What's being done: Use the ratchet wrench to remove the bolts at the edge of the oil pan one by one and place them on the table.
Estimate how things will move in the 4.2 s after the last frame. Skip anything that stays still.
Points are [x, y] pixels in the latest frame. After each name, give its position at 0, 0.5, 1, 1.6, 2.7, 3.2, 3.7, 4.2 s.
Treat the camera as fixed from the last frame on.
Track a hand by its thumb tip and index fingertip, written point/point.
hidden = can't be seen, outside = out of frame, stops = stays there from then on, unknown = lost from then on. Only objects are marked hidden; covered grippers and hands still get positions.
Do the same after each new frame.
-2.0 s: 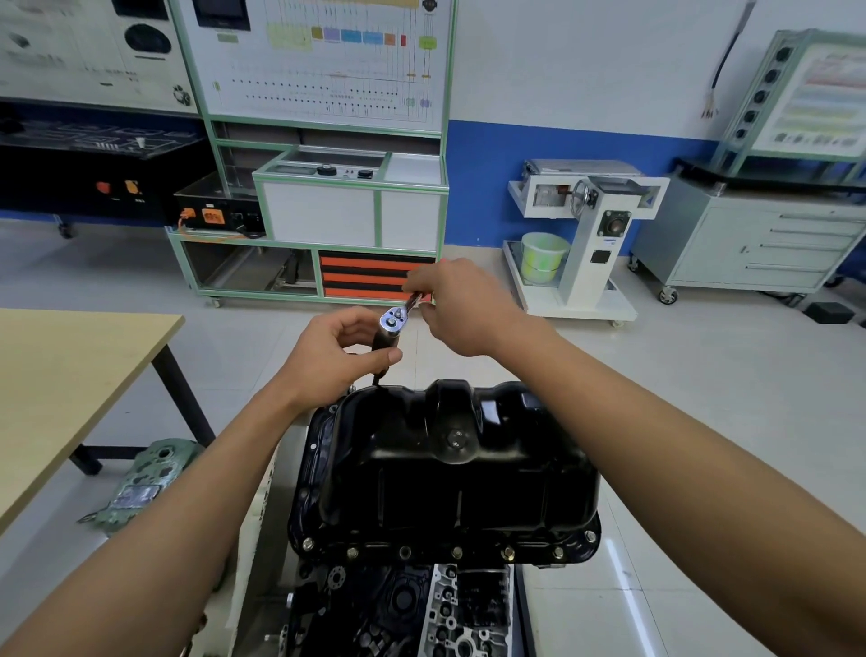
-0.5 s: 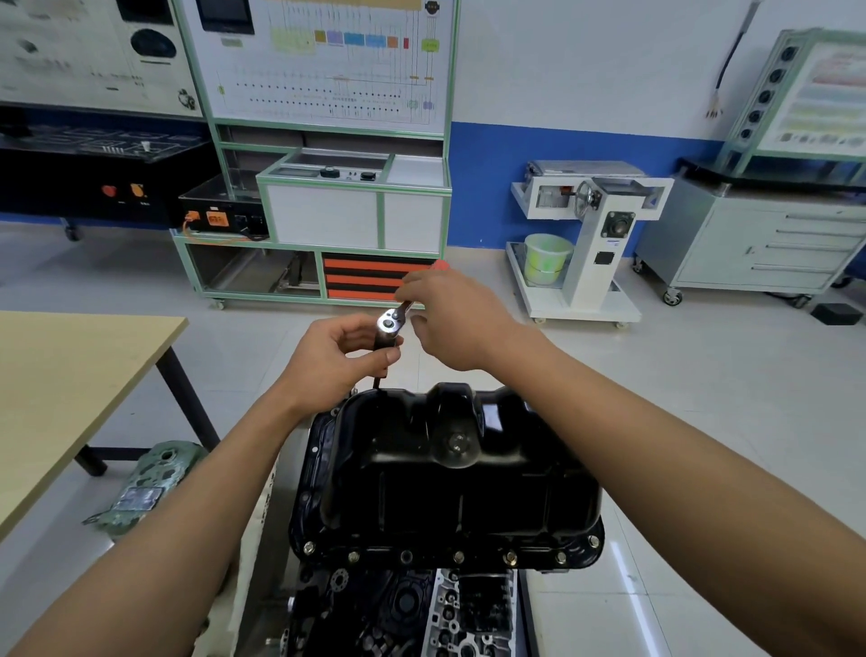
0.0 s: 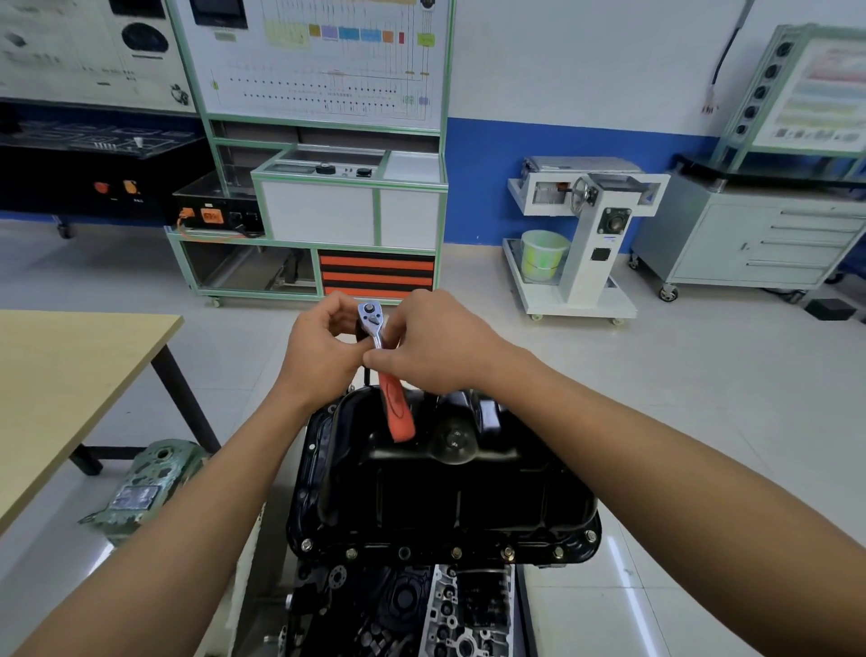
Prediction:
red-handled ratchet wrench with socket extension: [376, 339] [376, 319] [379, 320] [372, 311] [373, 322] [385, 314] [391, 319] [379, 323]
right hand: [369, 352]/[396, 365] [416, 316]/[380, 297] [387, 325]/[401, 323] [427, 316]/[411, 310] [390, 359]/[402, 360] [440, 302]/[409, 285] [427, 334]/[434, 337] [418, 338]/[422, 344]

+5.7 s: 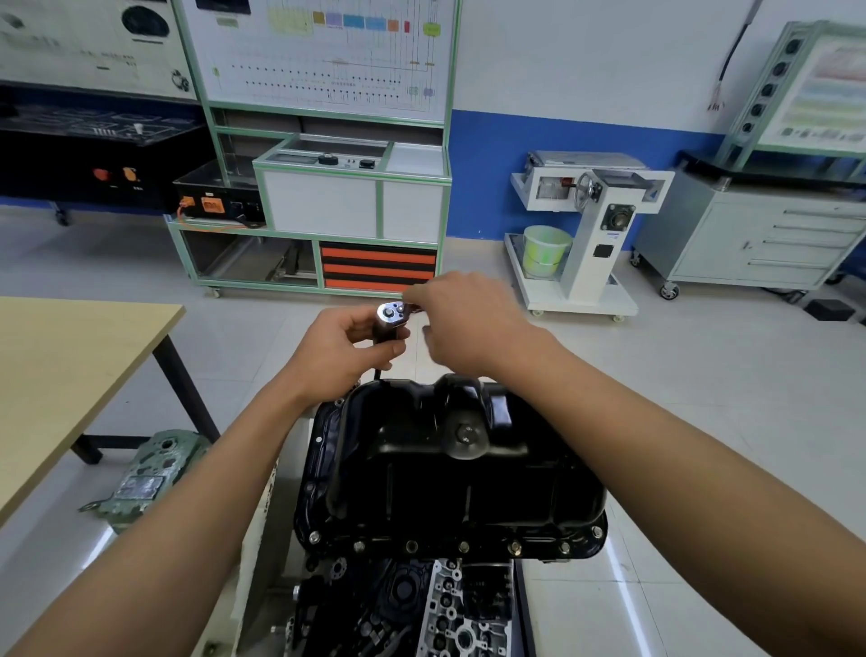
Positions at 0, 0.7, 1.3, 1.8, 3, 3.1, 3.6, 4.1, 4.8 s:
red-handled ratchet wrench with socket extension: [394, 314] [393, 296] [410, 293] [413, 275] outside outside outside [367, 263] [439, 306]
left hand: [399, 347]/[410, 320] [366, 388]/[369, 403] [355, 386]/[363, 400] [360, 391]/[360, 393] outside outside outside [358, 321]/[365, 325] [427, 352]/[431, 357]
right hand: [428, 322]/[409, 310] [376, 306]/[394, 306] [391, 301]/[408, 301] [402, 273]/[414, 278] outside outside outside [330, 266]/[347, 268] [411, 307]/[423, 306]

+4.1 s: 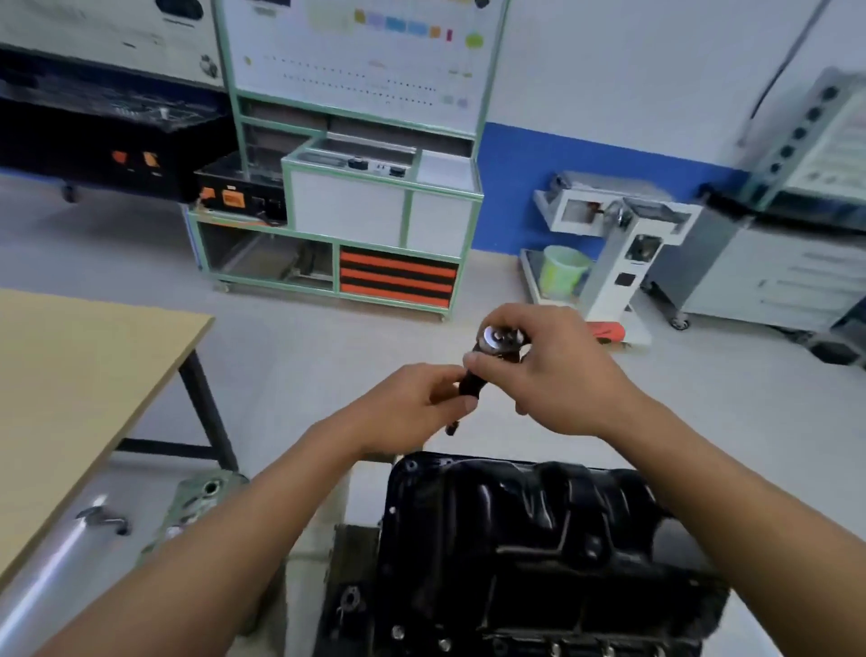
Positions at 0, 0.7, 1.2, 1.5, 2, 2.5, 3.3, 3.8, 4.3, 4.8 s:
red-handled ratchet wrench with socket extension: [497, 344] [554, 387] [557, 401] [552, 399] [561, 398] [563, 390] [572, 379] [570, 389] [570, 401] [562, 385]
left hand: [470, 399]/[477, 404] [531, 431]/[535, 437] [535, 443]/[539, 447] [530, 441]/[543, 453] [559, 418]/[570, 386] [550, 393]/[565, 394] [569, 405]/[599, 396] [548, 396]/[558, 390] [554, 405]/[554, 389] [558, 408]/[568, 399]
right hand: [467, 352]/[488, 357] [537, 394]/[550, 394] [543, 406]/[579, 411] [544, 415]/[581, 419] [611, 395]/[605, 381] [628, 431]/[637, 420] [636, 377]/[614, 354] [641, 452]/[637, 435] [635, 485]/[642, 468] [636, 380]/[609, 363]

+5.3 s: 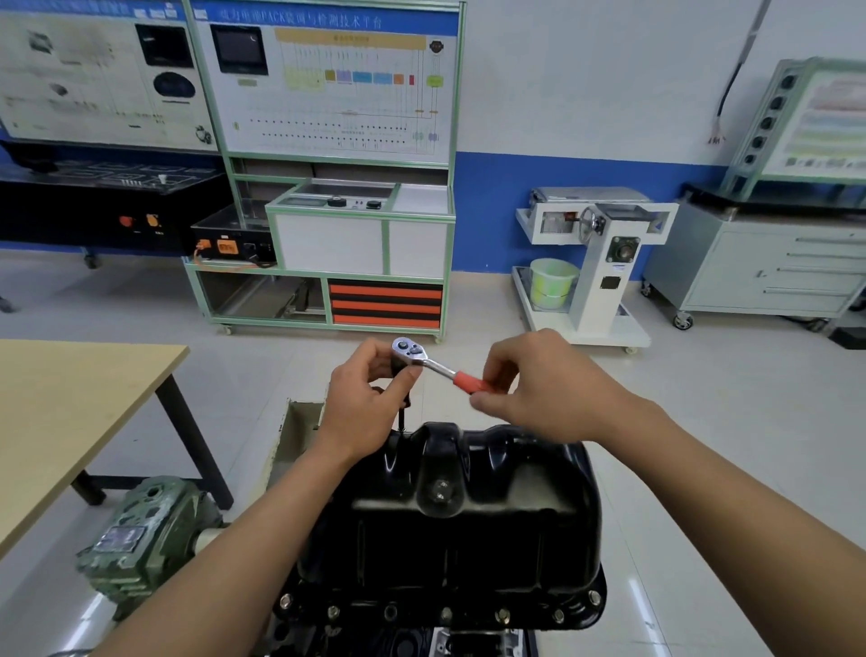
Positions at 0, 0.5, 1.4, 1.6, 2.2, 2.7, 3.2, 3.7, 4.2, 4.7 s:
red-handled ratchet wrench with socket extension: [421, 358] [423, 359] [423, 357] [419, 373] [419, 356] [425, 349] [417, 364] [421, 350] [422, 347] [410, 373]
left hand: [414, 366]/[410, 357] [423, 371]/[428, 356] [415, 363]/[426, 358] [422, 377]/[423, 368] [424, 378]/[425, 360] [418, 369]/[424, 360] [421, 373]/[427, 367] [422, 375]/[428, 362] [423, 373]/[424, 358] [416, 384]/[411, 371]
right hand: [467, 397]/[486, 393] [474, 405]/[492, 396] [455, 384]/[489, 392] [413, 421]/[479, 426] [454, 350]/[474, 361] [460, 345]/[470, 359] [429, 390]/[464, 405] [476, 343]/[436, 328] [460, 354]/[442, 330] [399, 407]/[434, 415]

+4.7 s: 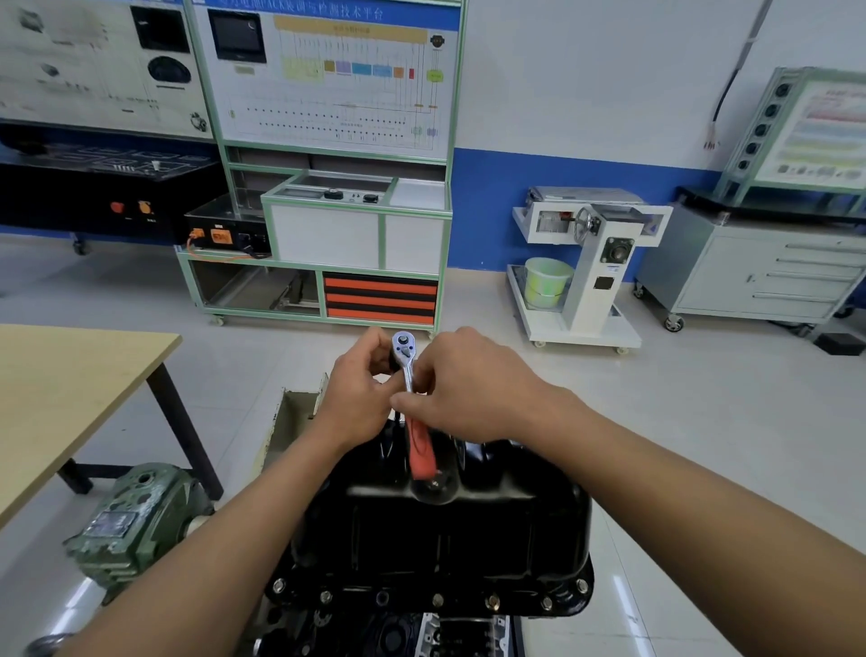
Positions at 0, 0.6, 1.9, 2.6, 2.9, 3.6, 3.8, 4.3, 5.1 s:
red-handled ratchet wrench with socket extension: [407, 362] [423, 347] [413, 355] [418, 341] [418, 339] [411, 359] [418, 358] [427, 338] [420, 353]
left hand: [413, 373]/[408, 361] [420, 367]/[425, 351] [416, 364]/[422, 361] [425, 373]/[427, 362] [424, 362]/[431, 348] [416, 366]/[422, 359] [421, 368]/[426, 357] [416, 364]/[427, 353] [426, 369]/[426, 348]
right hand: [396, 394]/[431, 402] [461, 353]/[464, 363] [409, 398]/[446, 402] [472, 328]/[428, 319] [466, 347]/[434, 311] [412, 412]/[421, 408] [455, 393]/[467, 405] [481, 346]/[445, 325] [462, 387]/[447, 386]

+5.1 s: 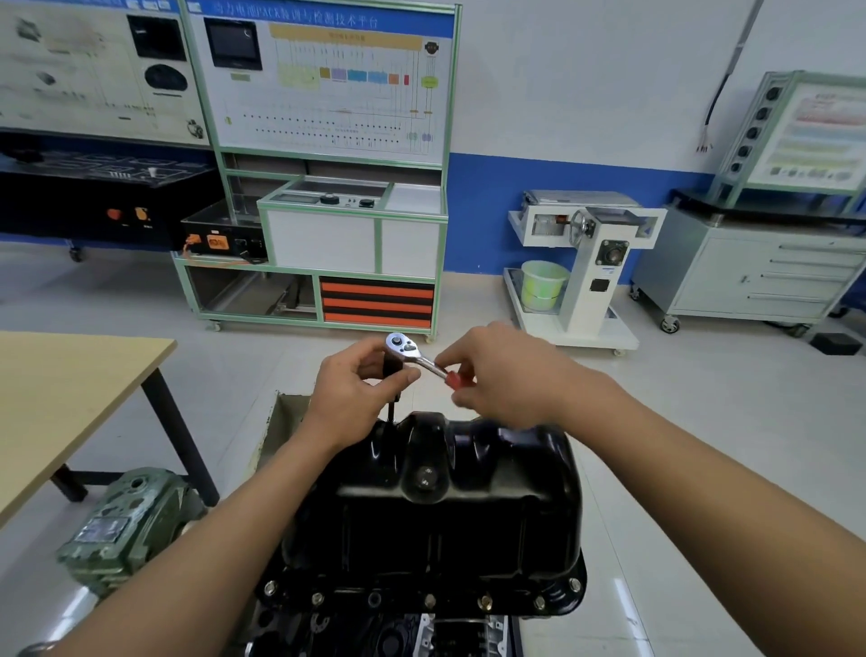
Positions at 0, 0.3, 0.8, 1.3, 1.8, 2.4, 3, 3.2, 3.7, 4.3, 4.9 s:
red-handled ratchet wrench with socket extension: [410, 354] [405, 343] [408, 338] [405, 354] [414, 346] [417, 340] [411, 349] [407, 344] [401, 336] [402, 354] [408, 338]
left hand: [416, 370]/[416, 348] [411, 370]/[410, 360] [410, 364]/[412, 353] [404, 362]/[409, 350] [415, 369]/[415, 364] [405, 360]/[408, 343] [409, 361]/[412, 342] [414, 359]/[415, 345] [401, 356]/[405, 353] [403, 361]/[408, 356] [407, 363]/[410, 356]
right hand: [451, 387]/[437, 385] [474, 338]/[423, 326] [458, 341]/[425, 317] [423, 391]/[437, 388] [468, 342]/[438, 341] [456, 359]/[457, 358] [438, 385]/[430, 379] [454, 347]/[425, 340] [461, 341]/[436, 316] [423, 404]/[437, 397] [470, 337]/[432, 311]

